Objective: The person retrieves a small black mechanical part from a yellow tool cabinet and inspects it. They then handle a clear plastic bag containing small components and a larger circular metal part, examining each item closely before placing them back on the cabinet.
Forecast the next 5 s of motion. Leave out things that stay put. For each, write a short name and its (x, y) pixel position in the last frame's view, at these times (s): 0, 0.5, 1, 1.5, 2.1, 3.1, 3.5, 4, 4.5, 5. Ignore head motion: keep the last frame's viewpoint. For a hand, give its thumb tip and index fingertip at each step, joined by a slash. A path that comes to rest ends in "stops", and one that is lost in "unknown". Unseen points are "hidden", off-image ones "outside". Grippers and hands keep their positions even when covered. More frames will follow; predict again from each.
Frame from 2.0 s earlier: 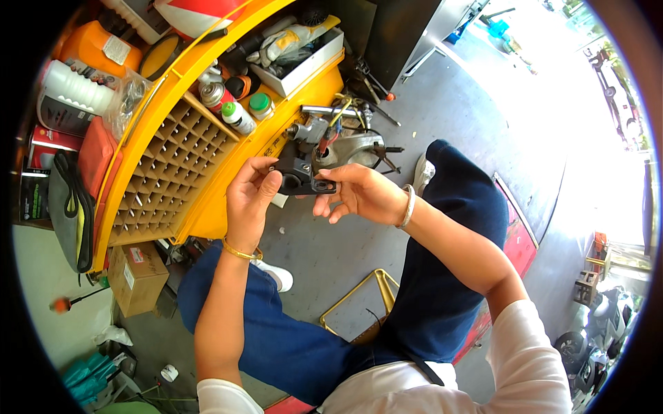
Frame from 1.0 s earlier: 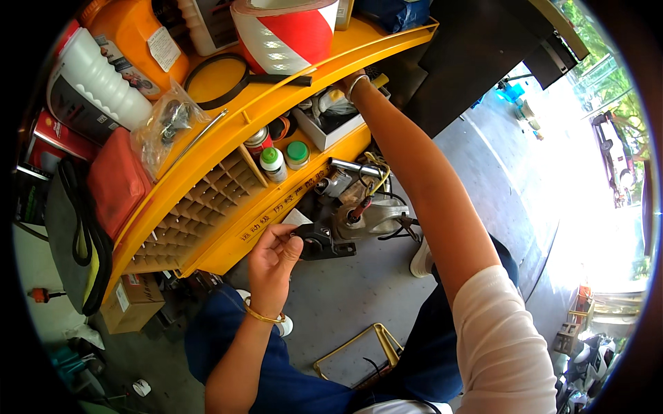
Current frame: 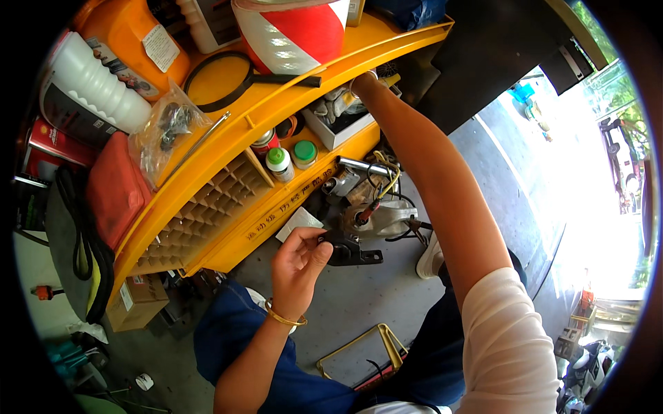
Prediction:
black metal clamp bracket: (346, 250) (359, 264) (355, 272) (320, 254) (312, 257) (272, 253) (209, 307) (264, 322) (294, 319) (292, 312)
black cordless blower: hidden (371, 98) (429, 164) (468, 245) (425, 302) (377, 311) (317, 278) (297, 255) (295, 246) (296, 244)
left hand: (330, 248)/(326, 236) (343, 258)/(340, 247) (331, 263)/(337, 254) (288, 245)/(310, 236) (281, 247)/(304, 240) (240, 252)/(270, 238) (177, 300)/(202, 283) (227, 313)/(249, 300) (264, 310)/(279, 304) (265, 303)/(282, 297)
right hand: (338, 51)/(341, 55) (376, 78)/(379, 88) (425, 153)/(422, 158) (445, 240)/(443, 223) (401, 306)/(391, 282) (368, 318)/(368, 301) (310, 283)/(320, 273) (290, 258)/(298, 258) (291, 252)/(301, 250) (292, 251)/(300, 250)

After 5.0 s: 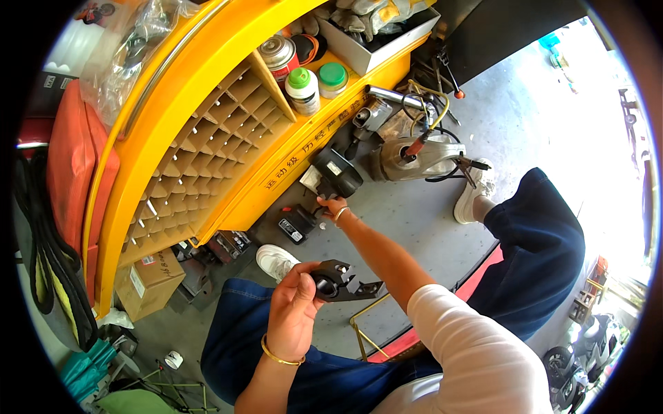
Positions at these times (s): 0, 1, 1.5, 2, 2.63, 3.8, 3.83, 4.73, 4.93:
black metal clamp bracket: (340, 283) (377, 193) (385, 193) (393, 196) (402, 200) (418, 208) (418, 208) (399, 220) (391, 220)
black cordless blower: (323, 189) (344, 170) stops
yellow and grey work gloves: (378, 13) (378, 13) (372, 10) (381, 4) (388, 2) (527, 58) (544, 74) (536, 130) (519, 124)
left hand: (304, 276)/(324, 264) (324, 188)/(352, 178) (340, 187)/(360, 178) (351, 189)/(370, 184) (363, 191)/(385, 189) (386, 197)/(398, 198) (389, 198)/(400, 198) (382, 207)/(385, 208) (374, 209)/(379, 209)
right hand: (317, 197)/(326, 196) (396, 2)/(400, 9) outside outside outside (516, 52)/(488, 44) (525, 66)/(497, 56) (507, 123)/(498, 123) (489, 120)/(479, 120)

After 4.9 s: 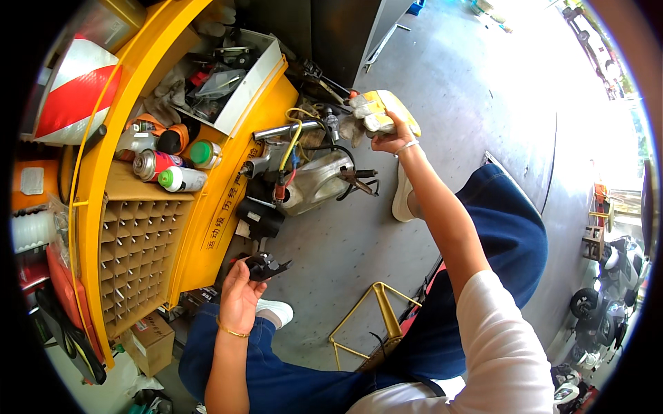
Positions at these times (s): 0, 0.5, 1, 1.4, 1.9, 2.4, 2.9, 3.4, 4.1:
black metal clamp bracket: (264, 267) (258, 268) (265, 266) (263, 265) (269, 272) (265, 270) (266, 276) (272, 266) (246, 244)
yellow and grey work gloves: (381, 114) (377, 113) (374, 135) (365, 143) stops
left hand: (240, 264)/(253, 260) (234, 267)/(246, 259) (240, 262)/(251, 256) (238, 262)/(250, 255) (241, 272)/(253, 261) (235, 267)/(250, 261) (234, 273)/(248, 262) (240, 263)/(255, 254) (218, 246)/(228, 245)
right hand: (387, 110)/(380, 114) (386, 113)/(380, 114) (367, 142)/(372, 146) (416, 116)/(391, 131) (400, 65)/(344, 98) (238, 87)/(257, 86) (245, 107)/(236, 94) (229, 101)/(242, 95) (226, 89)/(228, 73)

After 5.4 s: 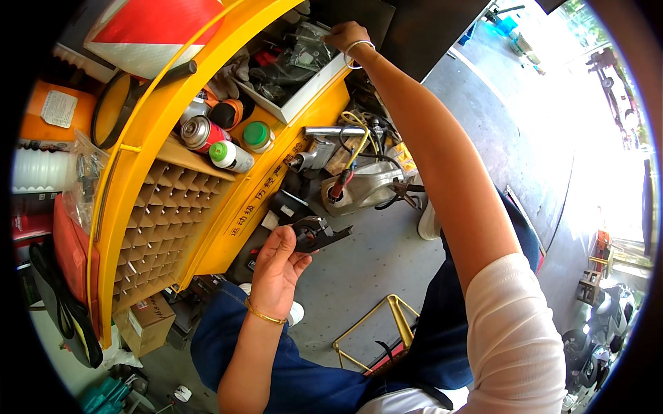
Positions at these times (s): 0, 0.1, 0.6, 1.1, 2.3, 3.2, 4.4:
black metal clamp bracket: (316, 235) (316, 235) (319, 233) (319, 248) (396, 344) (400, 348) (378, 328)
clear zip bag of small parts: (310, 48) (310, 47) (306, 47) (357, 110) (454, 256) (421, 266) (398, 267)
left hand: (287, 231)/(297, 231) (287, 230)/(297, 231) (289, 230)/(299, 232) (283, 246)/(294, 238) (370, 341)/(388, 310) (384, 351)/(391, 318) (363, 341)/(360, 302)
right hand: (323, 41)/(330, 33) (324, 42)/(330, 34) (313, 41)/(321, 32) (387, 84)/(365, 86) (411, 203)/(417, 247) (359, 243)/(363, 260) (448, 233)/(375, 220)

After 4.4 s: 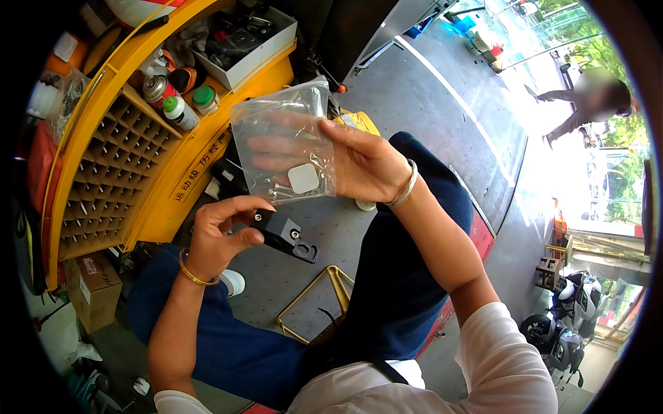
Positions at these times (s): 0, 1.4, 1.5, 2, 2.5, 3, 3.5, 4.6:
black metal clamp bracket: (283, 234) (290, 248) (292, 248) (298, 247) (302, 247) (302, 249) (304, 251) (294, 246)
clear zip bag of small parts: (285, 143) (295, 144) (298, 144) (325, 145) (331, 145) (331, 145) (333, 147) (328, 139)
left hand: (265, 240)/(267, 211) (267, 249)/(281, 217) (264, 248)/(283, 217) (269, 240)/(291, 215) (274, 241)/(294, 214) (272, 244)/(294, 214) (274, 245)/(296, 218) (264, 239)/(287, 214)
right hand: (328, 113)/(273, 117) (309, 106)/(283, 116) (303, 109)/(285, 128) (292, 113)/(312, 140) (294, 105)/(307, 151) (302, 103)/(306, 149) (301, 104)/(306, 154) (293, 113)/(304, 134)

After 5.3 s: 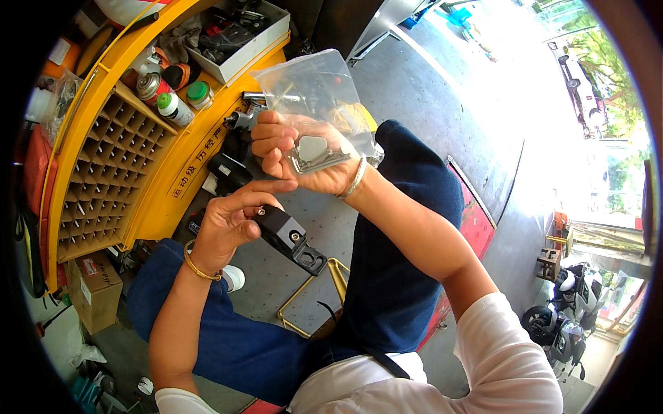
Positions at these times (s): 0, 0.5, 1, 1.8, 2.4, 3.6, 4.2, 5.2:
black metal clamp bracket: (289, 238) (292, 242) (286, 228) (298, 234) (267, 207) (282, 264) hidden (277, 209)
clear zip bag of small parts: (314, 112) (322, 124) (318, 122) (313, 129) (263, 115) (343, 203) (334, 257) (264, 146)
left hand: (257, 231)/(280, 206) (261, 237)/(283, 212) (260, 236)/(277, 193) (273, 234)/(287, 204) (255, 224)/(245, 181) (286, 261)/(275, 242) (264, 236)/(261, 233) (276, 226)/(262, 194)
right hand: (278, 122)/(281, 117) (286, 134)/(282, 129) (280, 148)/(252, 127) (276, 136)/(268, 143) (298, 147)/(274, 132) (305, 215)/(304, 210) (301, 223)/(295, 222) (280, 183)/(280, 169)

